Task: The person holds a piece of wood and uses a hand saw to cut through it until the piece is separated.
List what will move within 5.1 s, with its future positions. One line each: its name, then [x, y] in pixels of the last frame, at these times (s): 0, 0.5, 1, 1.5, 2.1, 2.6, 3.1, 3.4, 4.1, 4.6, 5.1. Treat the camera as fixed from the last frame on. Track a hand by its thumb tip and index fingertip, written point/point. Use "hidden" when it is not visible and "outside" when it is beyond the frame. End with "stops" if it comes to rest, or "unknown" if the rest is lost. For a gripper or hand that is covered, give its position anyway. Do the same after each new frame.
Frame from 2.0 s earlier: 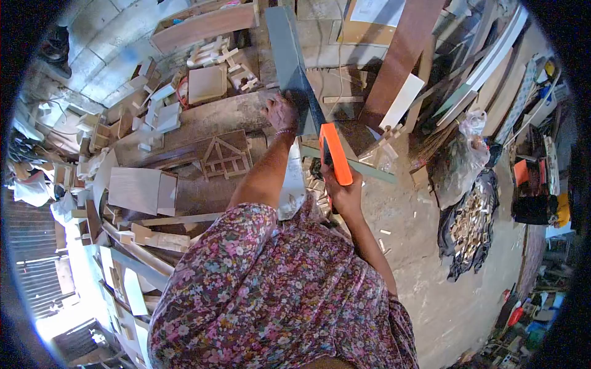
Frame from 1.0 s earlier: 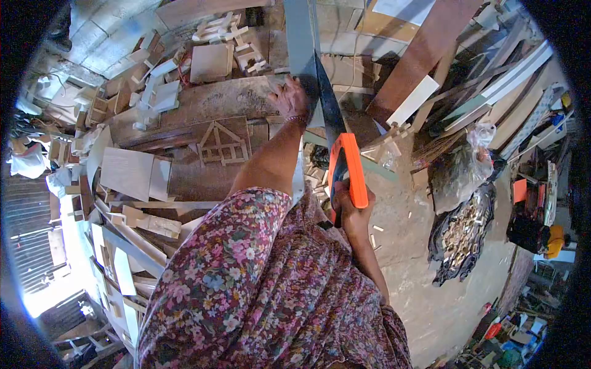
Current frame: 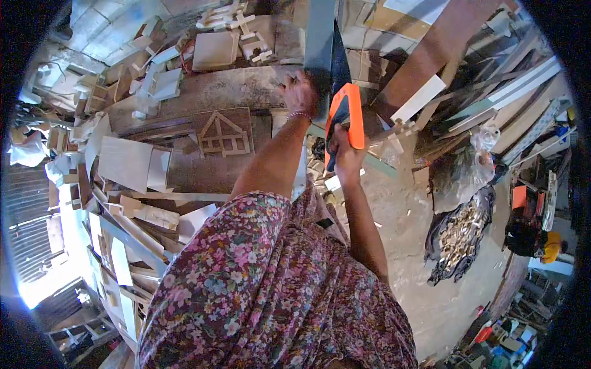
hand saw with orange handle: [342, 90] [342, 87] [343, 84] [342, 79] [340, 79] [341, 78] [339, 83] [343, 119] [341, 90] [344, 75] [346, 80]
right hand: [338, 129]/[340, 141] [338, 124]/[341, 131] [345, 120]/[346, 127] [343, 116]/[345, 120] [339, 112]/[344, 115] [342, 113]/[343, 119] [340, 121]/[343, 126] [339, 161]/[341, 167] [338, 132]/[339, 139] [344, 114]/[345, 118] [334, 117]/[340, 122]

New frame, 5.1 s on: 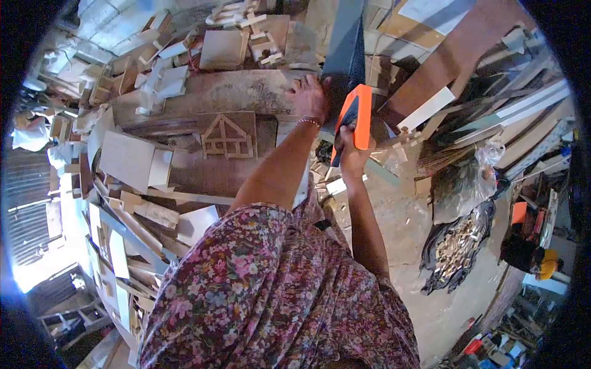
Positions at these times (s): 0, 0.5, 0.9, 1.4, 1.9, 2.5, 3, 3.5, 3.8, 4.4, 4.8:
hand saw with orange handle: [356, 92] [351, 89] [352, 85] [355, 102] [357, 97] [362, 99] [358, 100] [358, 151] [363, 109] [365, 130] [362, 104]
grey-green wooden board: [342, 50] [333, 49] [333, 45] [328, 47] [333, 50] [338, 50] [334, 52] [336, 54] [340, 54] [337, 55] [344, 53]
right hand: [340, 130]/[346, 135] [338, 133]/[343, 134] [340, 129]/[343, 132] [349, 146]/[349, 148] [345, 141]/[346, 144] [353, 138]/[354, 141] [350, 144]/[354, 149] [348, 199]/[352, 196] [354, 157]/[355, 163] [354, 177]/[355, 182] [353, 142]/[353, 147]

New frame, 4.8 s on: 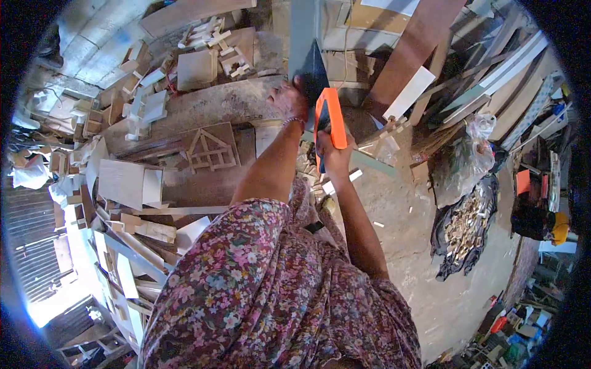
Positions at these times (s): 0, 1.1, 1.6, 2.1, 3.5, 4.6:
hand saw with orange handle: [324, 95] [331, 131] [328, 122] [328, 117] [325, 119] [331, 121]
right hand: [322, 133]/[323, 138] [330, 182]/[334, 181] [329, 173]/[332, 176] [324, 166]/[328, 167] [324, 167]/[329, 171] [330, 170]/[335, 174]

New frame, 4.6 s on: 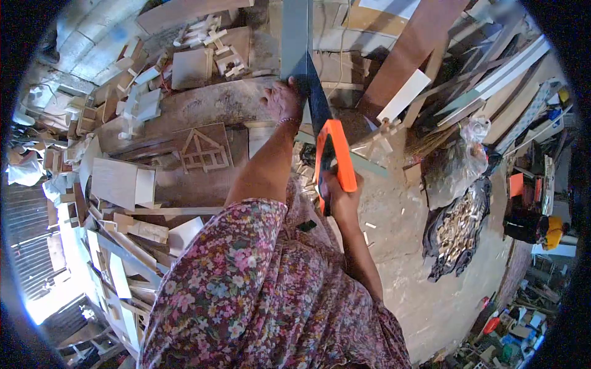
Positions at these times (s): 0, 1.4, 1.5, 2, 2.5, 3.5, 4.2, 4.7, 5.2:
hand saw with orange handle: [325, 125] [323, 98] [326, 120] [328, 102] [326, 102] [317, 99] [319, 93] stops
grey-green wooden board: [295, 55] [301, 53] [298, 55] [315, 57] [310, 57] [292, 48] [293, 46] [297, 46] [299, 46]
right hand: [323, 174]/[328, 178] [319, 138]/[322, 145] [323, 170]/[327, 174] [320, 138]/[324, 147] [316, 143]/[320, 147] [311, 141]/[312, 147] [319, 132]/[327, 139] [312, 128]/[315, 135] [318, 121]/[321, 132]

